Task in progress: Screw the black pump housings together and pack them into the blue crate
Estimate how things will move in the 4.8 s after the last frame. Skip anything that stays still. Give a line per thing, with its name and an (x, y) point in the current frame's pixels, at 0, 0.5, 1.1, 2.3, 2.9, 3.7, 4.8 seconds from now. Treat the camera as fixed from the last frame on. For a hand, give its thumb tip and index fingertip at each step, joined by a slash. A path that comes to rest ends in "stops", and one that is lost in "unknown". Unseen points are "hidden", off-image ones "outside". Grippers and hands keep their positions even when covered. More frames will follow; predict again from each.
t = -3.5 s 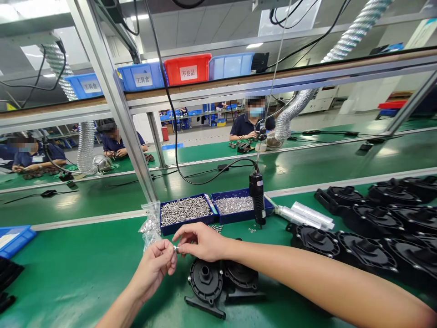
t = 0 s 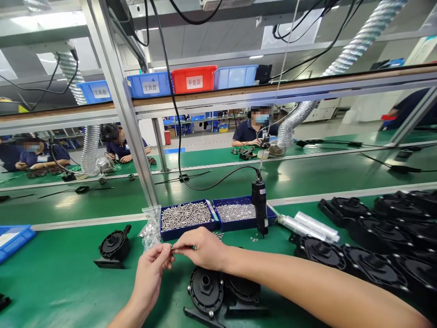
silver screw: hidden hidden hidden hidden (177, 243) (175, 247) (227, 293)
left hand: (172, 246)/(174, 250) (173, 257)/(171, 253) (179, 252)/(177, 251) (177, 249)/(178, 247) (173, 247)/(177, 246) (173, 247)/(175, 242) (150, 255)/(152, 264)
right hand: (176, 252)/(170, 252) (175, 254)/(173, 251) (235, 260)/(236, 263) (197, 217)/(199, 212) (181, 246)/(179, 247) (177, 249)/(179, 244) (236, 288)/(236, 294)

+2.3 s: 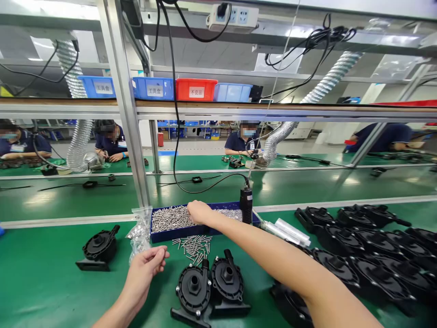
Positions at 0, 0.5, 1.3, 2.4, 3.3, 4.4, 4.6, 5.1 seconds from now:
silver screw: hidden (168, 244) (166, 248) (214, 292) hidden hidden hidden hidden
left hand: (168, 249)/(168, 248) (165, 248)/(167, 248) (164, 248)/(165, 243) (138, 257)/(139, 266) (171, 252)/(167, 259) (167, 261)/(169, 261) (165, 252)/(166, 258) (166, 253)/(165, 255)
right hand: (187, 220)/(190, 215) (171, 247)/(169, 248) (169, 249)/(170, 245) (222, 287)/(222, 292) (180, 253)/(175, 252) (172, 259)/(164, 256) (173, 257)/(166, 254) (175, 257)/(167, 249)

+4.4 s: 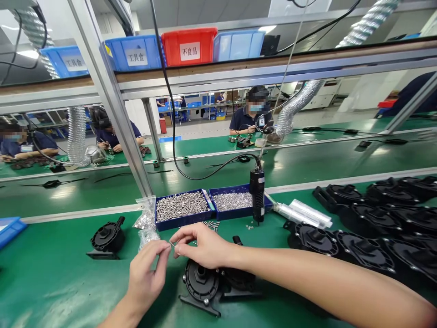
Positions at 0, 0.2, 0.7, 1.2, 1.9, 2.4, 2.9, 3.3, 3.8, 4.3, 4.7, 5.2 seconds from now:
left hand: (171, 252)/(174, 251) (169, 243)/(171, 248) (169, 244)/(170, 245) (166, 253)/(173, 249) (162, 250)/(166, 247) (171, 250)/(168, 245) (147, 237)/(146, 236) (149, 236)/(149, 245) (161, 234)/(160, 242) (167, 235)/(167, 243) (169, 237)/(168, 245) (167, 238)/(167, 248)
right hand: (176, 250)/(168, 247) (177, 248)/(170, 245) (179, 248)/(170, 240) (175, 255)/(169, 243) (175, 251)/(169, 245) (266, 259)/(260, 256) (249, 256)/(252, 259) (213, 222)/(213, 221) (188, 208)/(186, 205) (181, 207)/(185, 202) (182, 208)/(183, 206) (181, 233)/(171, 224)

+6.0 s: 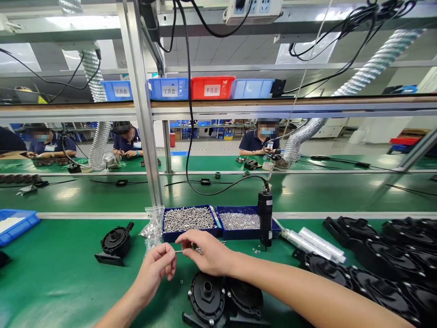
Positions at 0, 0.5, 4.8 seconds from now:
black electric screwdriver: (265, 216) (265, 216) (293, 216)
silver screw: (179, 252) (188, 240) hidden
left hand: (178, 249)/(172, 261) (182, 258)/(179, 264) unknown
right hand: (185, 253)/(175, 246) (187, 248)/(180, 234) (263, 203)/(269, 204)

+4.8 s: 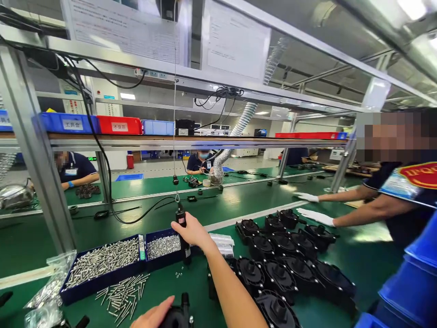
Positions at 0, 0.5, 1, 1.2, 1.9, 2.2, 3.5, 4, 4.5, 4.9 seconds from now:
black pump housing: hidden (192, 320) (192, 320) (192, 320) (190, 324) (189, 312) (183, 306) (181, 305) (179, 303) (177, 300)
black electric screwdriver: (183, 232) (214, 224) (210, 224) (205, 226) (189, 235) (191, 234) (188, 239) (185, 244) (181, 246) (181, 248)
right hand: (173, 224)/(179, 223) (208, 205)/(210, 208) (209, 205)/(211, 205) (205, 207)/(206, 207) (185, 216)/(188, 214) (186, 219)/(192, 214) (185, 226)/(191, 219) (182, 233)/(189, 224) (176, 240)/(181, 231) (176, 247)/(182, 237)

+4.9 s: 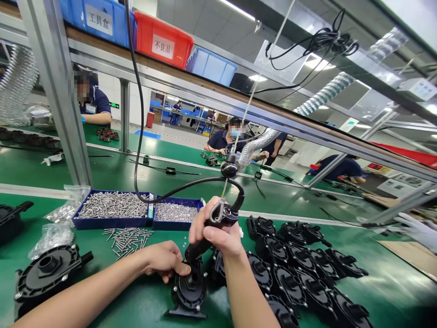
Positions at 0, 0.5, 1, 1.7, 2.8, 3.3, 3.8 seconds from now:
black electric screwdriver: (208, 234) (209, 239) (213, 235) (210, 232) (205, 234) (197, 236) (195, 235)
left hand: (196, 276)/(180, 272) (196, 274)/(182, 267) (182, 251)/(182, 254) (162, 274)/(166, 273) (175, 281)/(169, 267) unknown
right hand: (205, 232)/(211, 220) (207, 247)/(210, 229) (204, 245)/(209, 230) (195, 227)/(202, 220) (202, 220)/(210, 215) (184, 226)/(192, 219) (181, 227)/(188, 219)

